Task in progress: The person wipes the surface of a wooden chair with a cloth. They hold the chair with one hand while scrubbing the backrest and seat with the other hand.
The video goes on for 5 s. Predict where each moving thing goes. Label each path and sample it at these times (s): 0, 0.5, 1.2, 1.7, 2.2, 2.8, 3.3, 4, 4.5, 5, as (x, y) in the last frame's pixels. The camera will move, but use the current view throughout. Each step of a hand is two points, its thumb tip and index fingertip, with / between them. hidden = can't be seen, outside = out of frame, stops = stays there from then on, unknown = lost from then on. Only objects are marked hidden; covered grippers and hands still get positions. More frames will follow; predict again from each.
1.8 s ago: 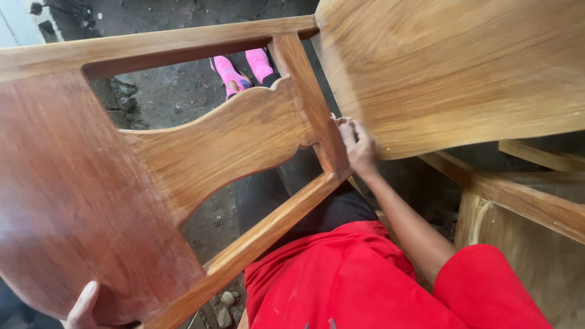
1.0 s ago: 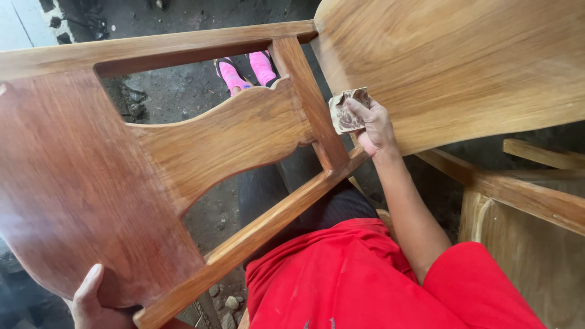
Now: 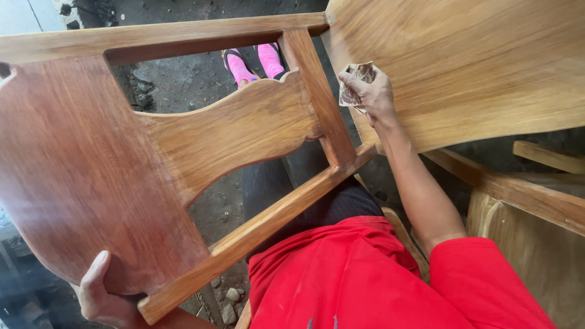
wooden chair with carved backrest: (279, 116) (280, 115) (278, 117) (280, 117) (283, 112) (276, 111) (275, 111) (275, 114) (264, 116) (217, 140)
small stained beige cloth: (356, 86) (331, 55) (333, 81) (320, 67) (333, 113) (335, 133) (333, 126) (343, 131) (247, 145) (249, 147)
left hand: (116, 263)/(91, 247) (126, 263)/(107, 255) (120, 271)/(107, 255) (105, 264)/(77, 230) (136, 259)/(111, 255) (98, 254)/(66, 230) (95, 253)/(57, 226) (111, 270)/(100, 255) (77, 263)/(31, 233) (32, 279)/(2, 244)
right hand: (340, 74)/(349, 72) (326, 51)/(330, 47) (331, 67)/(338, 67) (320, 64)/(321, 69) (333, 128)/(325, 117) (337, 146)/(327, 132) (335, 146)/(327, 125) (342, 147)/(339, 127) (250, 178)/(236, 151) (252, 174)/(238, 153)

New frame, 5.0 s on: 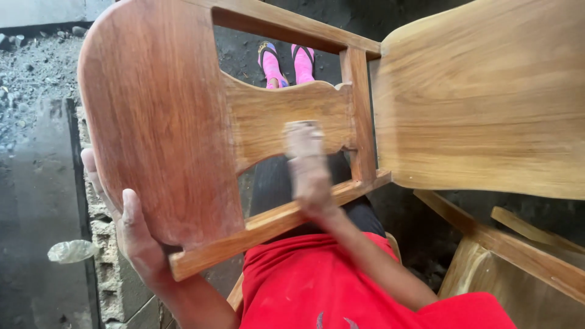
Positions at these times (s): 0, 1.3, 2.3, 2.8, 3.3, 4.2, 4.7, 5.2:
wooden chair with carved backrest: (322, 115) (322, 120) (316, 134) (313, 153) (324, 148) (332, 139) (339, 131) (379, 121)
small stained beige cloth: (303, 136) (286, 96) (340, 190) (336, 189) (347, 189) (362, 166) (362, 173) (375, 165)
left hand: (128, 193)/(88, 153) (106, 204)/(79, 164) (147, 204)/(86, 156) (142, 219)/(100, 169) (148, 211)/(114, 169) (149, 205)/(120, 166) (148, 197)/(121, 164) (214, 209)/(193, 175)
right hand: (296, 162)/(291, 139) (279, 98)/(262, 89) (337, 198)/(323, 192) (336, 194)/(322, 190) (344, 204)/(337, 189) (364, 176)/(360, 167) (362, 181)/(361, 178) (369, 177)/(369, 160)

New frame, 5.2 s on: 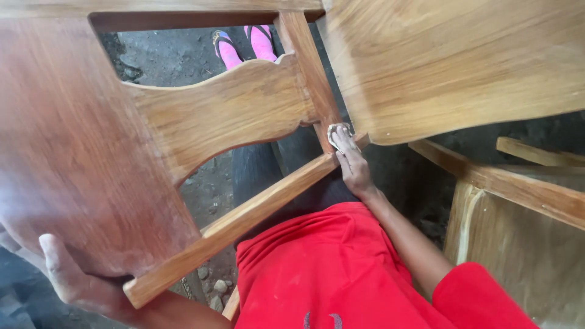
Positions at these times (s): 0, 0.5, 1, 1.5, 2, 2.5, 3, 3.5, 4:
wooden chair with carved backrest: (272, 99) (276, 89) (275, 94) (276, 87) (256, 90) (259, 94) (273, 87) (266, 97) (268, 100)
small stained beige cloth: (339, 135) (322, 96) (304, 21) (277, 99) (228, 118) (263, 80) (254, 62) (218, 75) (274, 97)
left hand: (77, 253)/(36, 225) (65, 232)/(33, 207) (67, 234)/(53, 214) (74, 225)/(43, 198) (18, 239)/outside (29, 243)/outside (39, 245)/outside (31, 246)/outside (36, 245)/outside
right hand: (337, 149)/(332, 131) (327, 118)/(318, 97) (308, 47)/(303, 26) (278, 125)/(268, 112) (238, 154)/(227, 144) (257, 106)/(247, 79) (243, 90)/(232, 61) (206, 91)/(194, 87) (266, 126)/(252, 105)

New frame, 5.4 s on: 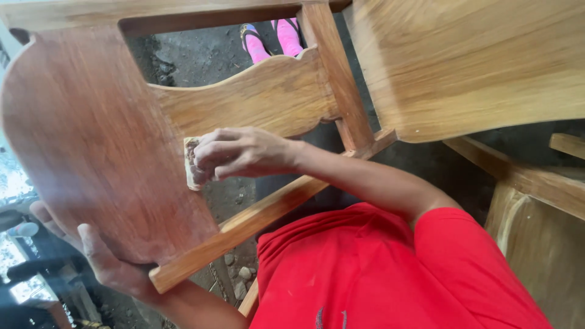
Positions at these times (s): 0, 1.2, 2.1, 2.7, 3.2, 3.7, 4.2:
wooden chair with carved backrest: (296, 93) (299, 91) (296, 94) (273, 102) (266, 106) (281, 97) (286, 92)
small stained beige cloth: (195, 163) (335, 108) (328, 94) (319, 85) (287, 74) (369, 25) (358, 131)
right hand: (219, 175)/(219, 174) (337, 126)/(334, 126) (333, 111)/(327, 101) (297, 110)/(310, 82) (282, 94)/(281, 73) (368, 19)/(376, 7) (362, 142)/(352, 128)

